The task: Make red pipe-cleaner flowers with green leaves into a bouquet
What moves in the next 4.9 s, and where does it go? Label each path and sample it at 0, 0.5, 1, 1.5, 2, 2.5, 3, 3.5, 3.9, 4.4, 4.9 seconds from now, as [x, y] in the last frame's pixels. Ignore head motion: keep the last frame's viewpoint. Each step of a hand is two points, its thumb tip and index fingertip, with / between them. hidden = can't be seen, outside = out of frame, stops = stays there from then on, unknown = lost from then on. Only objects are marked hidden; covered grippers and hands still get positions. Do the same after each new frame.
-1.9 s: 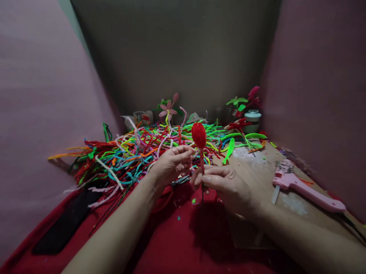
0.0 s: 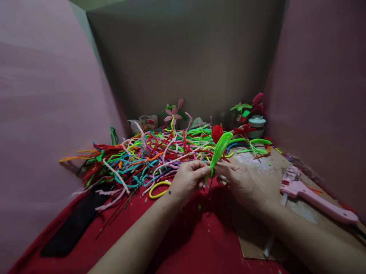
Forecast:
red pipe-cleaner tulip with stem: [217, 137] [220, 137] [228, 142] [223, 142] [224, 141] [234, 141] [235, 142] [235, 141] [233, 139] [228, 138] [222, 138]
green pipe-cleaner leaf: [220, 148] [214, 146] [219, 148] [213, 145] [214, 146] [221, 149] [221, 151] [222, 148] [223, 154] [236, 148] [234, 151]
left hand: [213, 167]/[208, 174] [215, 166]/[215, 170] [211, 176]/[211, 178] [210, 173]/[211, 182] [212, 173]/[209, 186] [215, 176]/[214, 191] [214, 175]/[215, 188] [210, 177]/[213, 178] [215, 181]/[210, 193] [214, 176]/[214, 182] [215, 178]/[210, 190]
right hand: [215, 165]/[213, 176] [215, 170]/[210, 175] [215, 167]/[208, 169] [212, 172]/[204, 165] [213, 170]/[206, 163] [213, 178]/[207, 166] [214, 176]/[208, 165] [214, 170]/[211, 164] [215, 175]/[209, 167] stops

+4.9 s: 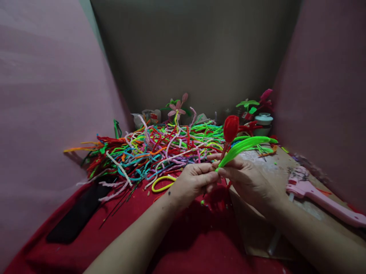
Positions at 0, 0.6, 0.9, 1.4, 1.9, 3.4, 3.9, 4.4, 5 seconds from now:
red pipe-cleaner tulip with stem: [230, 133] [235, 132] [234, 129] [238, 139] [235, 139] [233, 137] [234, 141] [227, 136] [227, 138]
green pipe-cleaner leaf: [242, 146] [233, 149] [228, 146] [225, 144] [220, 143] [222, 148] [222, 155] [240, 148] [238, 152]
left hand: [221, 174]/[215, 185] [221, 177]/[220, 173] [216, 171]/[215, 182] [219, 175]/[219, 181] [215, 173]/[217, 177] [219, 171]/[219, 180] [215, 171]/[214, 180] [221, 179]/[224, 181] [212, 175]/[215, 177]

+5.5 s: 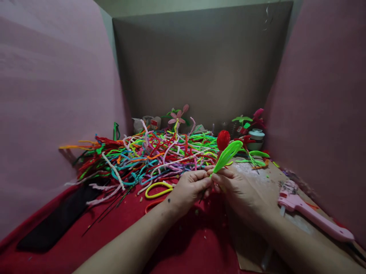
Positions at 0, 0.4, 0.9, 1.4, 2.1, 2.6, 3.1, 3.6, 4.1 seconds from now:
red pipe-cleaner tulip with stem: [223, 142] [223, 140] [224, 144] [228, 144] [229, 146] [226, 145] [230, 148] stops
green pipe-cleaner leaf: [228, 155] [224, 155] [215, 153] [214, 150] [215, 152] [215, 151] [218, 152] stops
left hand: [215, 178]/[212, 190] [216, 180]/[215, 188] [214, 177]/[210, 186] [213, 179]/[216, 179] [213, 179]/[219, 179] [214, 180]/[215, 182] [215, 181]/[213, 189] [211, 183]/[212, 187] [211, 182]/[210, 185]

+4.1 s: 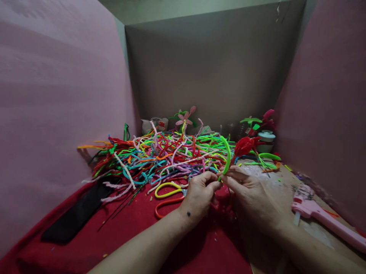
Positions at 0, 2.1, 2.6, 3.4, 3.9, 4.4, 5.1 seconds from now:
red pipe-cleaner tulip with stem: [241, 149] [240, 145] [233, 142] [243, 151] [238, 143] [244, 145] [247, 149]
green pipe-cleaner leaf: [228, 154] [244, 155] [242, 154] [245, 165] [236, 155] stops
left hand: [221, 184]/[221, 187] [221, 178]/[218, 189] [224, 182]/[221, 189] [216, 180]/[217, 189] [222, 185]/[220, 192] [222, 184]/[218, 194] [224, 189]/[226, 198]
right hand: [222, 175]/[219, 178] [221, 180]/[218, 179] [222, 180]/[215, 176] [220, 177]/[214, 179] [221, 176]/[215, 176] [222, 176]/[214, 175] [226, 185]/[220, 175]

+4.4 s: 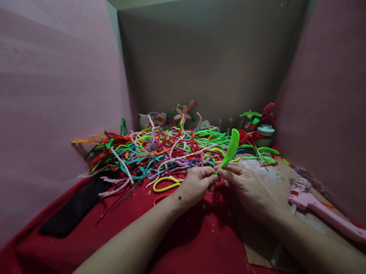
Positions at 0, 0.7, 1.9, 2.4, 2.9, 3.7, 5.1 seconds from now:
red pipe-cleaner tulip with stem: [242, 138] [246, 142] [247, 144] [237, 135] [235, 136] [230, 135] [235, 136]
green pipe-cleaner leaf: [232, 148] [232, 148] [231, 152] [227, 155] [227, 159] [236, 147] [225, 145]
left hand: [219, 177]/[216, 187] [222, 182]/[224, 191] [219, 177]/[220, 187] [223, 174]/[223, 183] [223, 172]/[223, 183] [224, 175]/[223, 184] [222, 175]/[219, 186]
right hand: [219, 170]/[212, 169] [223, 178]/[217, 169] [215, 172]/[214, 175] [221, 168]/[216, 172] [222, 170]/[219, 172] [220, 170]/[223, 181] [221, 173]/[219, 176]

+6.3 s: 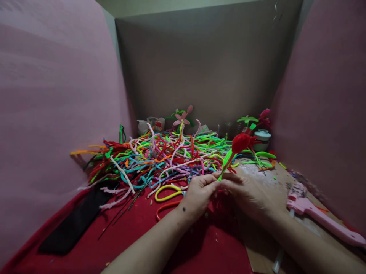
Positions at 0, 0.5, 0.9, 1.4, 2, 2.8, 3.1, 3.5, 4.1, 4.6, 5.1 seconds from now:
red pipe-cleaner tulip with stem: [239, 146] [238, 146] [240, 150] [229, 144] [236, 146] [241, 151] [245, 149] [246, 151] [235, 144] [239, 147] [245, 152]
green pipe-cleaner leaf: [227, 160] [241, 159] [243, 164] [234, 154] [229, 154] [228, 155] [230, 159] [232, 159] [235, 156] [241, 160] [243, 165]
left hand: [224, 182]/[219, 194] [225, 186]/[226, 197] [218, 186]/[220, 192] [222, 181]/[219, 188] [223, 184]/[221, 193] [221, 185]/[219, 194] [226, 191]/[226, 197] [221, 186]/[222, 196] [225, 183]/[223, 192] [224, 185]/[223, 197] [217, 185]/[221, 190]
right hand: [220, 184]/[215, 182] [223, 184]/[218, 180] [220, 183]/[221, 187] [222, 180]/[220, 187] [221, 180]/[217, 184] [219, 181]/[216, 181] [224, 187]/[222, 181] [221, 181]/[218, 178] [222, 182]/[214, 175] [222, 182]/[217, 180] unknown

